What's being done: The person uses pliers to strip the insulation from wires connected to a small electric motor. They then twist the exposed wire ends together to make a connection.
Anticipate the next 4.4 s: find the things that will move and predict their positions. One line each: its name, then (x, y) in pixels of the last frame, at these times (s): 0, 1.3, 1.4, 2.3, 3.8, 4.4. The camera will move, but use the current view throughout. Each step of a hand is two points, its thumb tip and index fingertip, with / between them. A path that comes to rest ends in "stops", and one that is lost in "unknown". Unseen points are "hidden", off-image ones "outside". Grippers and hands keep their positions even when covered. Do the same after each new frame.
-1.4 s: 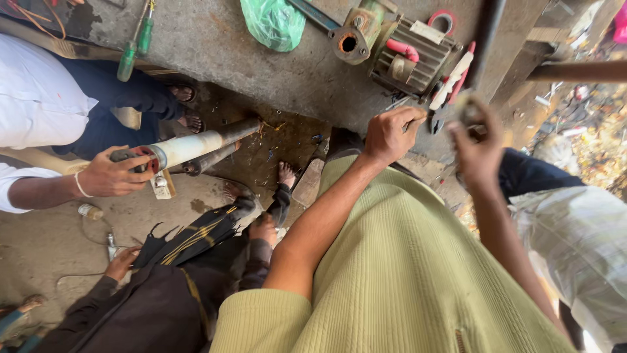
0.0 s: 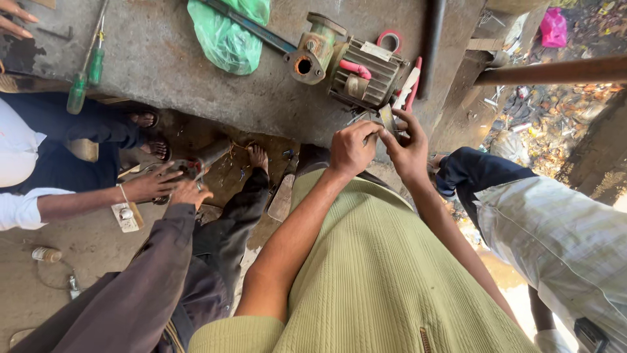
yellow-handled knife: (389, 122) (411, 118) (449, 120) (414, 128) (385, 129) (375, 124)
left hand: (377, 130)/(380, 127) (383, 129)/(383, 127) (383, 131)/(383, 128) (355, 137)/(350, 134) (345, 125)/(343, 122) (353, 136)/(353, 138)
right hand: (381, 134)/(392, 112) (407, 131)/(418, 108) (436, 127)/(451, 103) (410, 130)/(412, 127) (374, 131)/(388, 133) (361, 128)/(367, 135)

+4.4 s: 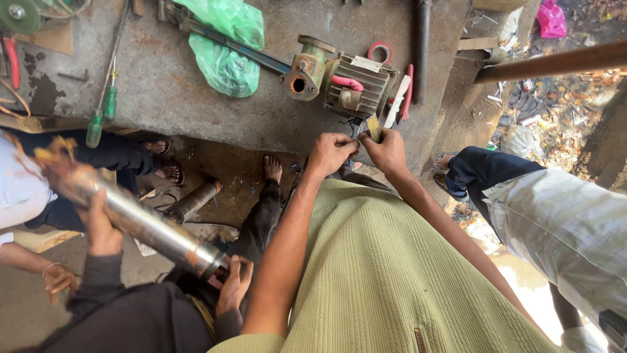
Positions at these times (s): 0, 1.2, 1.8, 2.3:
yellow-handled knife: (375, 129) (411, 144) (421, 132) (552, 121)
bunch of white and blue motor wires: (357, 133) (370, 135) (371, 137) (364, 137)
left hand: (355, 143)/(355, 145) (183, 82)/(127, 49) (177, 89)/(110, 50) (181, 97)/(126, 64)
right hand: (362, 135)/(369, 141) (397, 151)/(401, 152) (409, 136)/(416, 139) (571, 96)/(564, 110)

